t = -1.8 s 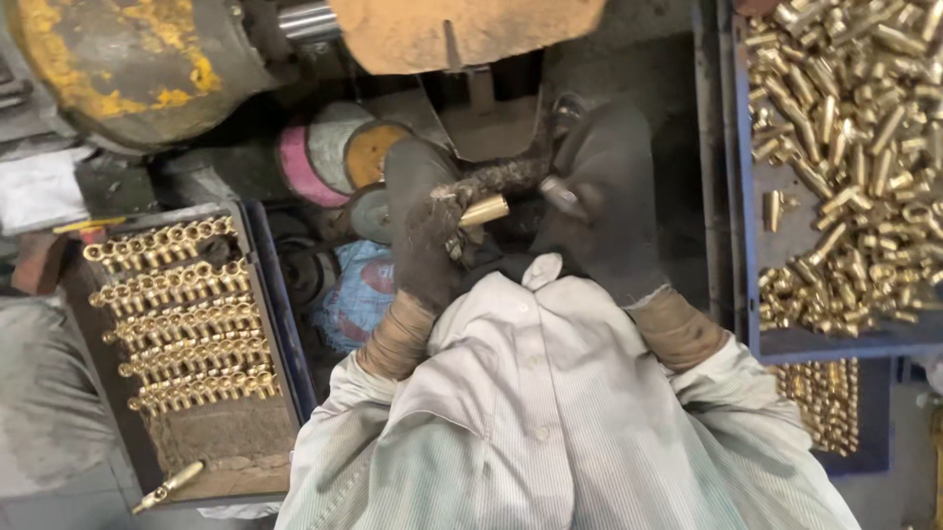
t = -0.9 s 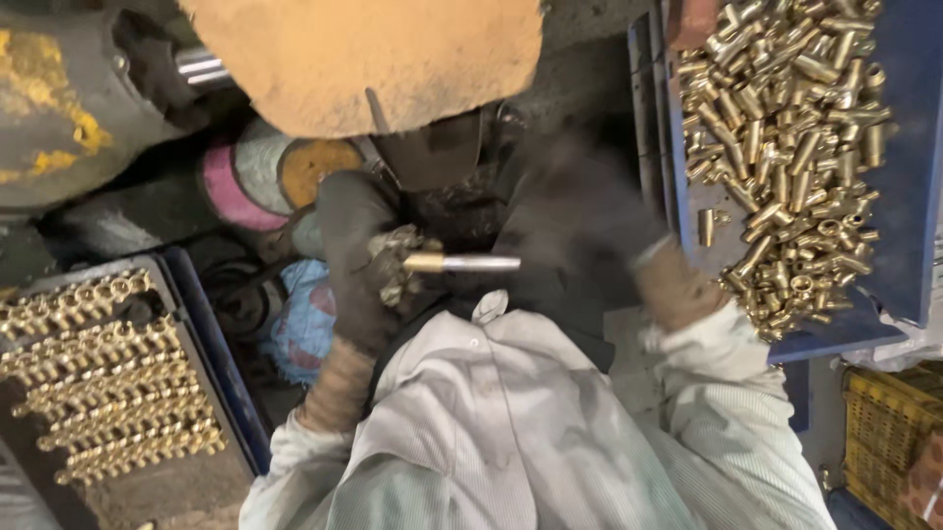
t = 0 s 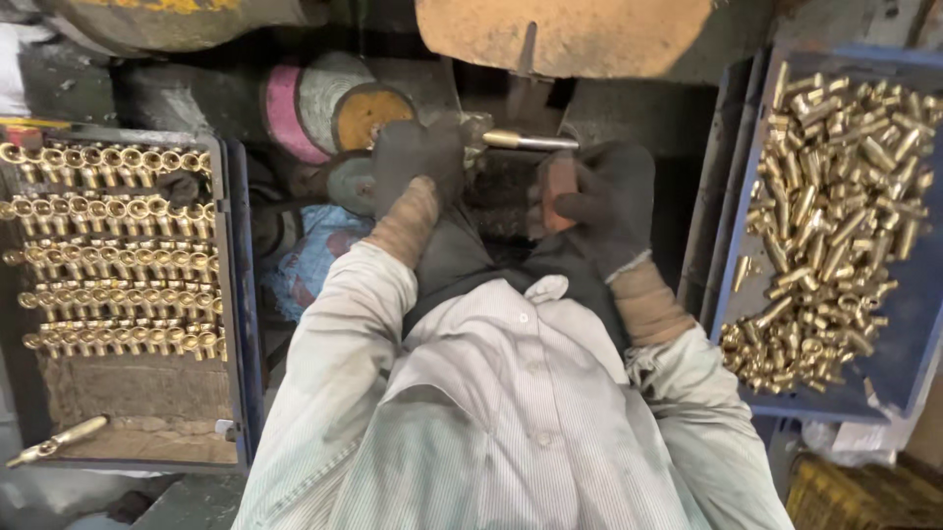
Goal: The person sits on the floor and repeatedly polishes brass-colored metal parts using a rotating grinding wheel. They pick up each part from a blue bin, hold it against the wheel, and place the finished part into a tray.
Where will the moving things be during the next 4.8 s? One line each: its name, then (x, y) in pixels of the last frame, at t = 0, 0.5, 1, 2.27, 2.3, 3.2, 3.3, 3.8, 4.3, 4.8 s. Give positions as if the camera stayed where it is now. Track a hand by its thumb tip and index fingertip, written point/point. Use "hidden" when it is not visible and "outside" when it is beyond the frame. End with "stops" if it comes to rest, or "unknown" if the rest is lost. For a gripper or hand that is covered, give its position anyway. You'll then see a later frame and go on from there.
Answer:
brass tee fitting: (501, 138) (503, 147) (502, 140) (515, 213) (513, 212) (498, 171) stops
steel holding rod: (550, 143) (560, 145) (558, 144) (579, 221) (576, 219) (530, 169) (528, 167) (530, 166) stops
red-brown polishing compound bar: (558, 194) (506, 181) (534, 173) (796, 83) stops
dirty crumpled rag: (471, 137) (485, 152) (478, 143) (444, 189) (445, 189) (476, 150) (476, 149) hidden hidden hidden
left hand: (477, 121)/(483, 128) (492, 136)/(492, 142) (475, 142)/(487, 135) (425, 177)/(454, 164) (432, 180)/(456, 165) (472, 147)/(476, 145) (473, 142)/(475, 140) stops
right hand: (566, 203)/(548, 174) (521, 164)/(501, 166) (546, 173)/(526, 157) (608, 208)/(586, 202) (603, 210)/(581, 202) (547, 159)/(541, 155) (544, 156)/(538, 154) (552, 154)/(547, 162) (556, 157)/(552, 156) (554, 159)/(550, 164)

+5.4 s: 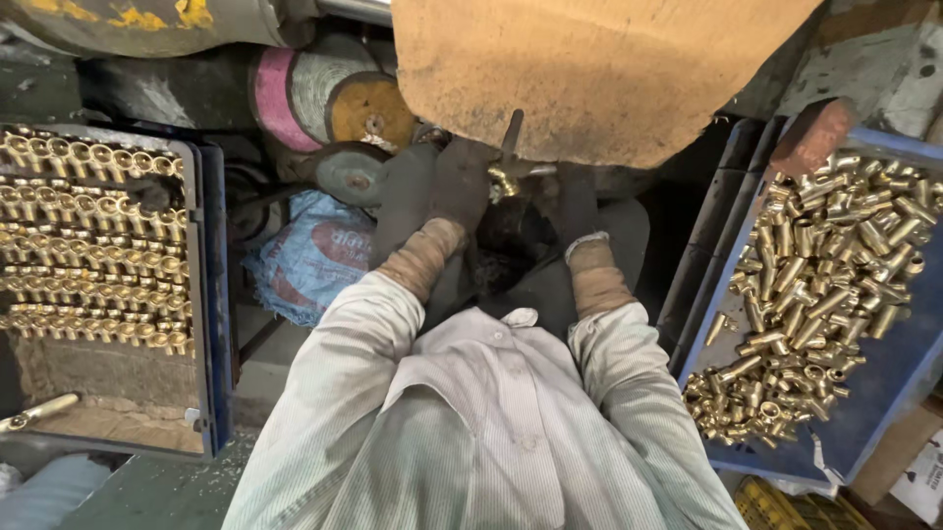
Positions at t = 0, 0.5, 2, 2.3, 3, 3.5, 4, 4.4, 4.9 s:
brass tee fitting: (502, 180) (501, 147) (532, 205) (545, 247) (528, 170) stops
steel holding rod: (542, 171) (554, 155) (581, 213) (585, 276) (553, 190) (565, 184) (553, 176) (561, 176) (561, 176)
dirty crumpled rag: hidden (472, 128) (471, 200) hidden hidden hidden hidden hidden hidden
left hand: (483, 147)/(491, 150) (477, 126)/(481, 128) (467, 194)/(474, 166) (418, 238)/(399, 205) (511, 140)/(519, 151) (513, 131)/(528, 145) (507, 133)/(523, 142) (507, 132)/(525, 143) (515, 142)/(524, 150)
right hand: (542, 186)/(550, 169) (567, 164)/(568, 151) (614, 202)/(591, 196) (613, 278)/(599, 262) (574, 207)/(561, 177) (568, 189)/(572, 181) (570, 182)/(570, 176) (589, 189)/(584, 177) (594, 167)/(579, 166)

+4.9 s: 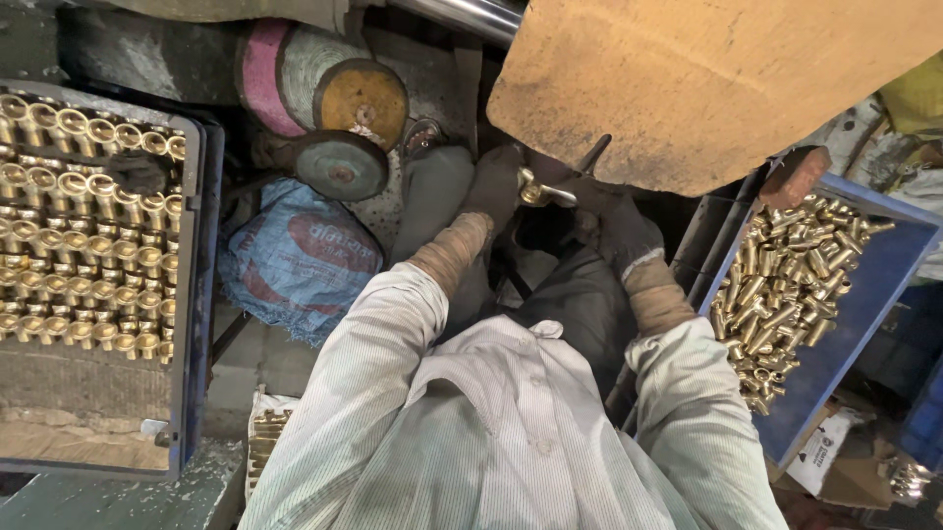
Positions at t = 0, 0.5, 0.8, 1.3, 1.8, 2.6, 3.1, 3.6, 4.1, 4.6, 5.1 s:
brass tee fitting: (530, 187) (535, 172) (535, 174) (533, 179) (529, 183) (525, 167) (527, 176) (526, 179) (518, 208) (503, 183) (496, 192)
steel holding rod: (560, 196) (557, 187) (566, 194) (573, 195) (556, 189) (548, 182) (561, 195) (549, 182) (554, 224) (541, 190) (523, 186)
left hand: (517, 157)/(523, 166) (518, 139)/(518, 149) (513, 139)/(518, 163) (512, 142)/(520, 159) (515, 150)/(514, 151) (506, 123)/(511, 152) (512, 136)/(524, 158) (514, 140)/(522, 150) (495, 180)/(499, 172) (488, 170)/(484, 168) (486, 169)/(490, 170)
right hand: (592, 191)/(577, 189) (566, 206)/(565, 182) (562, 207)/(568, 195) (568, 203)/(574, 197) (579, 188)/(576, 191) (559, 204)/(560, 172) (557, 202)/(557, 191) (575, 191)/(566, 188) (581, 224)/(569, 230) (544, 195)/(549, 180) (543, 180)/(545, 173)

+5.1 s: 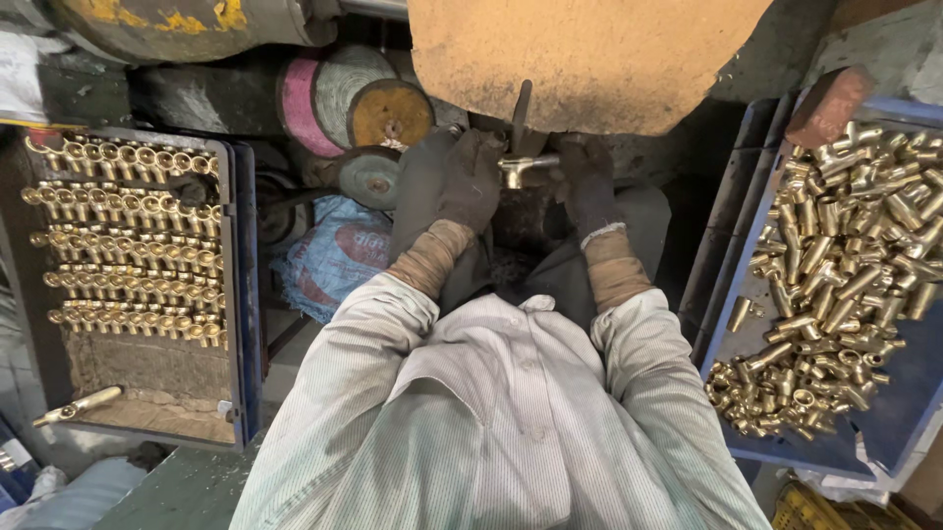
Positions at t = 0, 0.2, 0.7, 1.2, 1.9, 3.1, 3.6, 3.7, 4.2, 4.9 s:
brass tee fitting: (514, 169) (516, 170) (520, 166) (512, 239) (536, 161) (526, 194) (547, 276) (552, 279) (559, 274) (522, 170)
steel holding rod: (547, 160) (545, 160) (545, 157) (561, 287) (552, 178) (548, 233) (525, 359) (529, 361) (533, 358) (553, 190)
dirty crumpled rag: hidden hidden hidden (489, 201) (517, 123) (517, 152) (580, 216) (586, 218) (593, 208) hidden
left hand: (492, 145)/(498, 145) (493, 146)/(495, 146) (497, 141)/(495, 136) (493, 206)/(509, 195) (514, 117)/(522, 150) (518, 138)/(536, 146) (562, 224)/(587, 215) (565, 226)/(596, 218) (587, 226)/(594, 223) (505, 124)/(524, 152)
right hand: (567, 152)/(568, 144) (567, 143)/(564, 137) (547, 149)/(546, 143) (568, 295)/(578, 265) (556, 196)/(564, 178) (550, 260)/(544, 236) (482, 382)/(520, 344) (484, 384)/(520, 352) (494, 375)/(520, 361) (545, 199)/(549, 183)

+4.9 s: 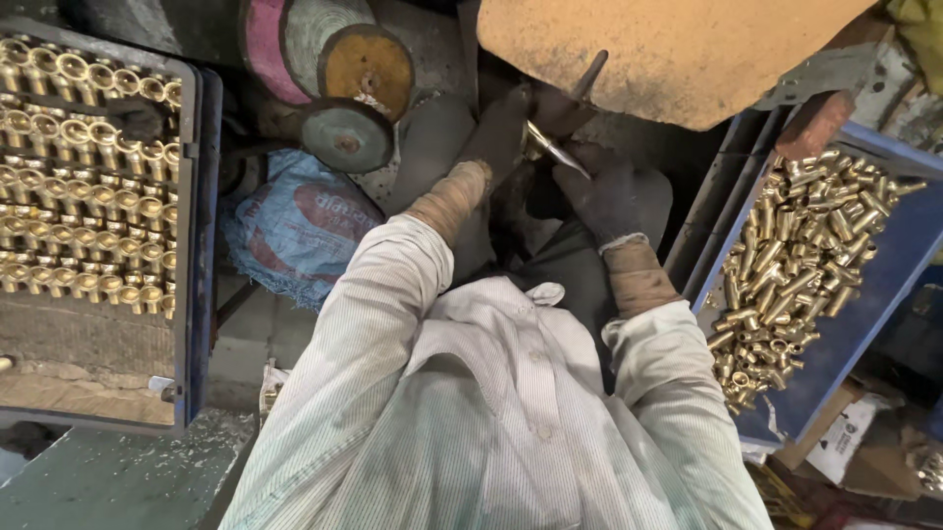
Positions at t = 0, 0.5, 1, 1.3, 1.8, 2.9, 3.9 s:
brass tee fitting: (536, 138) (545, 142) (537, 135) (525, 118) (580, 231) (582, 222) (522, 135)
steel holding rod: (569, 162) (570, 151) (577, 152) (568, 136) (555, 305) (594, 284) (551, 139)
left hand: (524, 87)/(535, 121) (531, 98)/(532, 112) (529, 123)/(529, 100) (518, 79)/(523, 104) (624, 174)/(624, 181) (582, 189)/(602, 180) (509, 136)/(507, 115)
right hand: (560, 169)/(564, 155) (594, 153)/(584, 162) (605, 145)/(589, 153) (580, 149)/(570, 151) (522, 326)/(544, 298) (586, 296)/(608, 270) (568, 140)/(565, 134)

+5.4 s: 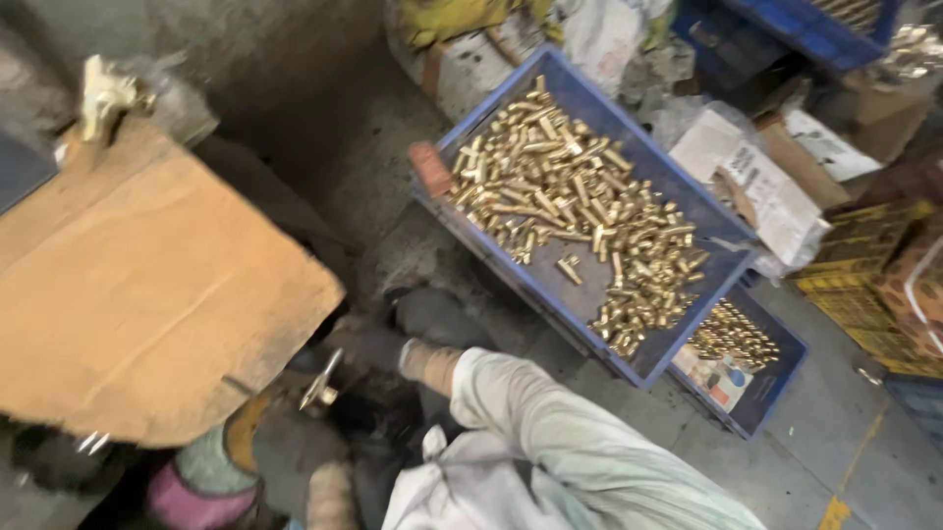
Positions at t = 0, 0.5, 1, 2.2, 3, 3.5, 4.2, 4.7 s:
brass tee fitting: (318, 392) (330, 379) (336, 398) (323, 408) (344, 365) (336, 366) (351, 447) (336, 420)
steel holding rod: (333, 362) (351, 343) (356, 364) (360, 387) (352, 354) (345, 351) (403, 493) (388, 424)
dirty crumpled rag: hidden hidden hidden (305, 411) hidden hidden (332, 410) (327, 405)
left hand: (324, 387)/(323, 385) (297, 411)/(300, 413) (299, 416)/(303, 420) (284, 405)/(315, 402) (312, 362)/(326, 352) (321, 359)/(320, 355) (342, 414)/(329, 408) (326, 404)/(316, 391)
right hand: (335, 340)/(333, 343) (368, 354)/(363, 343) (362, 361)/(345, 343) (370, 387)/(352, 374) (365, 344)/(373, 347) (357, 336)/(351, 340) (411, 529)/(395, 494) (395, 427)/(381, 412)

